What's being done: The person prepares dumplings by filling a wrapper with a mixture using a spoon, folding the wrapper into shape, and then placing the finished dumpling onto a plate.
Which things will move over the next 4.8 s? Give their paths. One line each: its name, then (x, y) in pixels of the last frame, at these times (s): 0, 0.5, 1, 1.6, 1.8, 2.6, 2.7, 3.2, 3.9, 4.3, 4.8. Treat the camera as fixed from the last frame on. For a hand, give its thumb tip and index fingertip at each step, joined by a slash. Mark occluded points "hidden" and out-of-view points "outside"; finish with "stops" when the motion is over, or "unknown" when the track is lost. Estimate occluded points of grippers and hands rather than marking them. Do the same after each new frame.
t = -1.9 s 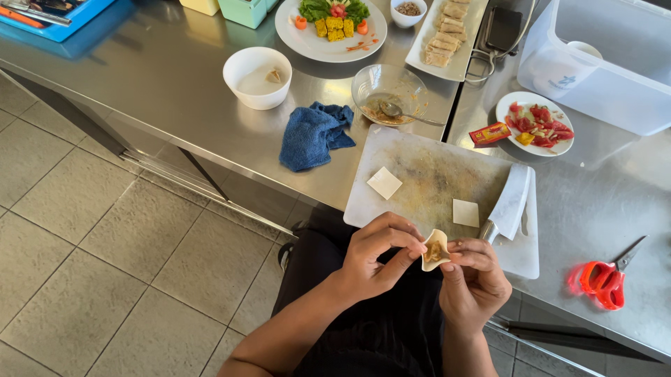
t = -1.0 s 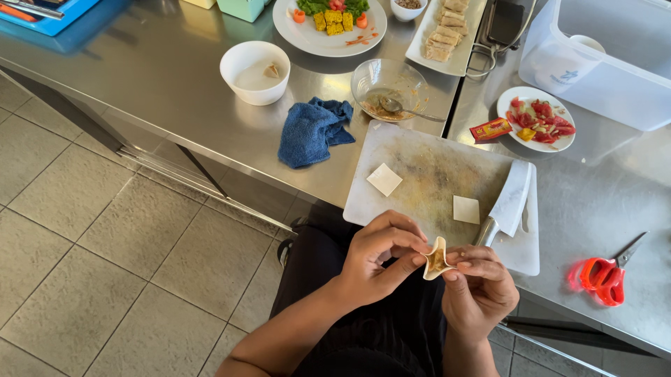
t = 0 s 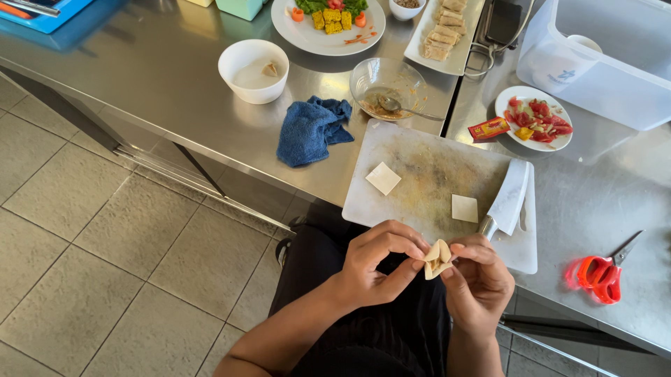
filled dumpling: (437, 259) (432, 265) (431, 264) (430, 261) (430, 259) (435, 243) (435, 241) (410, 226) (399, 219) (382, 214) (377, 212)
left hand: (425, 259)/(419, 253) (417, 263)/(436, 259) (416, 258)/(429, 250) (417, 257)/(424, 240) (421, 257)/(418, 240) (413, 248)/(424, 225) (408, 242)/(424, 219) (401, 232)/(412, 214) (392, 228)/(390, 214) (372, 218)/(372, 211) (363, 212)/(352, 201)
right hand: (445, 266)/(455, 249) (441, 270)/(441, 253) (439, 268)/(440, 256) (444, 269)/(449, 245) (445, 266)/(450, 244) (451, 246)/(453, 240) (452, 242)/(453, 236) (431, 223)/(427, 217) (413, 221)/(406, 211) (402, 217)/(398, 211) (398, 229)/(403, 221)

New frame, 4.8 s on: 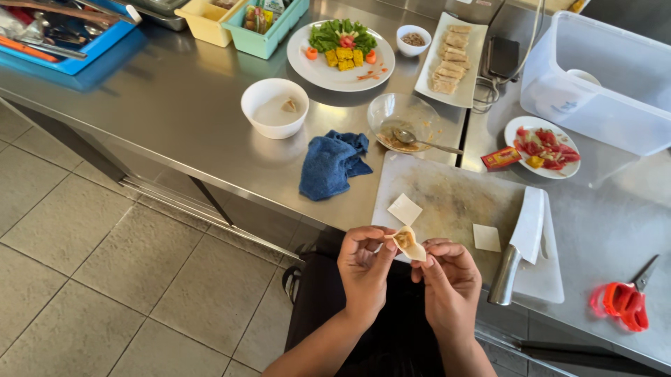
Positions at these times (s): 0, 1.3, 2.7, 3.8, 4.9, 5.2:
filled dumpling: (407, 243) (425, 256) (440, 268) (444, 284) (441, 273) (442, 271)
left hand: (394, 243)/(383, 233) (415, 262)/(414, 253) (432, 275)/(435, 267) (433, 284)/(429, 271) (434, 278)/(426, 270) (435, 276)/(426, 269)
right hand: (427, 260)/(431, 252) (418, 279)/(434, 262) (438, 284)/(446, 274) (452, 283)/(456, 279) (444, 281)/(446, 271) (441, 279)/(445, 270)

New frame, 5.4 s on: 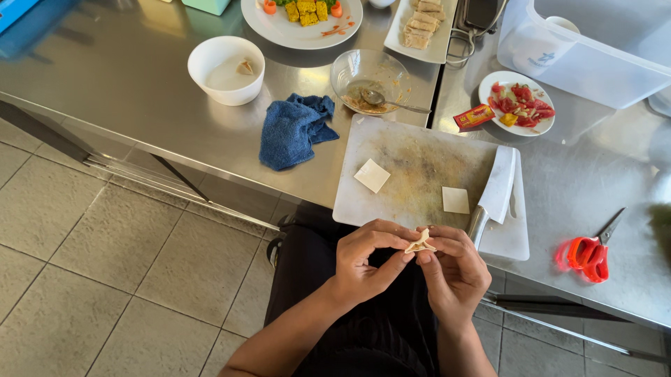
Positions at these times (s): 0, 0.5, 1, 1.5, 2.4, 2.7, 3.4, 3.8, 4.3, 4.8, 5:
filled dumpling: (420, 243) (403, 226) (403, 229) (386, 235) (390, 228) (393, 233) (470, 216) (457, 215) (447, 222) (413, 230) (425, 240)
small square dumpling wrapper: (371, 176) (371, 176) (371, 176) (371, 176) (371, 176) (371, 176) (371, 176) (381, 190) (399, 185) (405, 234) (410, 227)
left hand: (411, 250)/(405, 242) (393, 229)/(390, 221) (393, 234)/(390, 225) (380, 236)/(375, 230) (381, 232)/(379, 225) (384, 237)/(380, 232) (379, 212)/(378, 192) (374, 193)/(377, 169) (394, 186)/(390, 183) (398, 210)/(415, 224) (412, 227)/(420, 229)
right hand: (424, 248)/(426, 240) (406, 249)/(414, 229) (406, 247)/(410, 234) (389, 257)/(401, 234) (400, 246)/(399, 233) (397, 249)/(406, 223) (468, 222)/(473, 203) (456, 222)/(459, 203) (446, 227)/(448, 215) (415, 235)/(420, 219) (412, 244)/(418, 220)

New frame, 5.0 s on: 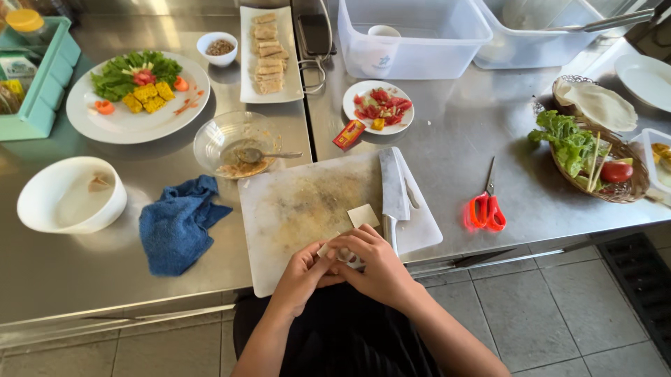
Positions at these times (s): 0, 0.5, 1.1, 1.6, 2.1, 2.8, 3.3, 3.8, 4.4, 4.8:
filled dumpling: (347, 257) (318, 251) (320, 217) hidden hidden hidden (539, 142) (564, 125) (558, 121) (561, 119)
small square dumpling wrapper: (328, 252) (320, 238) (318, 197) (387, 168) (515, 164) (550, 127) (591, 93) (568, 82) (564, 75) (565, 71)
small square dumpling wrapper: (363, 217) (363, 212) (363, 209) (410, 185) (520, 178) (543, 152) (563, 119) (540, 103) (535, 99) (537, 96)
left hand: (332, 249)/(342, 245) (312, 243)/(324, 234) (321, 211)/(324, 200) (378, 184)/(383, 185) (489, 178)/(491, 184) (529, 159)/(521, 159) (537, 132)/(534, 131) (559, 117)/(554, 118) (554, 113)/(549, 114) (556, 111)/(550, 113)
right hand: (335, 269)/(330, 245) (370, 216)/(363, 200) (368, 209)/(362, 198) (409, 192)/(408, 179) (524, 170)/(526, 170) (538, 148)/(544, 148) (569, 113)/(569, 113) (550, 100)/(539, 96) (541, 92)/(534, 91) (543, 88)/(534, 90)

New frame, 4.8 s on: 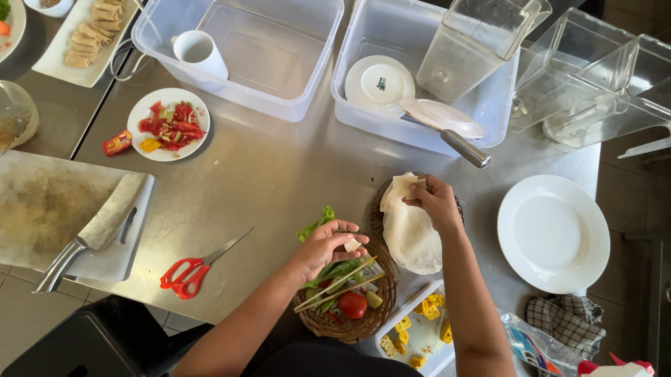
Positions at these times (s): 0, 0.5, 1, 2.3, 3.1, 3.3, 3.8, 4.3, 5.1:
small square dumpling wrapper: (404, 188) (387, 203) (424, 196) stops
small square dumpling wrapper: (406, 191) (390, 208) (421, 190) hidden hidden hidden hidden hidden hidden
stack of large wrapper sheets: (412, 234) (412, 234) (412, 234) (441, 216) (429, 188) (442, 209) (433, 232) (412, 239) (448, 250)
large wrapper sheet: hidden hidden hidden hidden hidden hidden hidden (393, 236) (365, 245)
left hand: (349, 235)/(354, 230) (353, 228)/(361, 225) (361, 225)/(367, 225) (355, 228)/(362, 228) (394, 231)/(398, 227) (407, 228)/(406, 223) (408, 193)/(429, 218) (388, 235)/(399, 223) (356, 236)/(363, 227)
right hand: (414, 186)/(410, 182) (395, 199)/(394, 200) (431, 186)/(428, 174) (391, 211)/(393, 201) (457, 187)/(451, 183) (470, 201)/(464, 196) (462, 217)/(452, 210) (434, 228)/(436, 218) (459, 241)/(461, 235)

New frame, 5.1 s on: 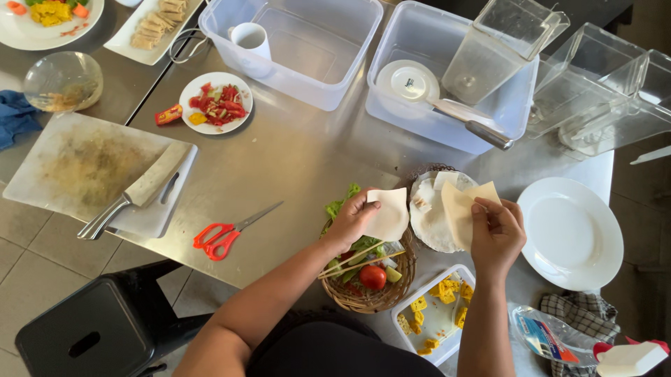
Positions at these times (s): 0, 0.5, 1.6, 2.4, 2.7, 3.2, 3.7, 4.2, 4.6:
stack of large wrapper sheets: (469, 209) (418, 202) (404, 207) (388, 220) (395, 209) (395, 187) (367, 203) (355, 194) (341, 200)
large wrapper sheet: (387, 214) (397, 211) (390, 212) (356, 216) (334, 201) (364, 205) (343, 209) (336, 208) (321, 201)
left hand: (379, 205)/(386, 197) (387, 206)/(396, 208) (384, 211)/(393, 225) (345, 206)/(359, 207) (328, 191)/(332, 186) (353, 187)/(360, 184) (345, 194)/(352, 188) (333, 186)/(347, 185) (324, 180)/(356, 188)
right hand: (478, 205)/(480, 199) (420, 200)/(422, 196) (396, 218)/(400, 200) (392, 219)/(396, 198) (414, 207)/(414, 193) (398, 204)/(391, 190) (382, 200)/(383, 186) (368, 200)/(371, 193) (303, 227)/(317, 206)

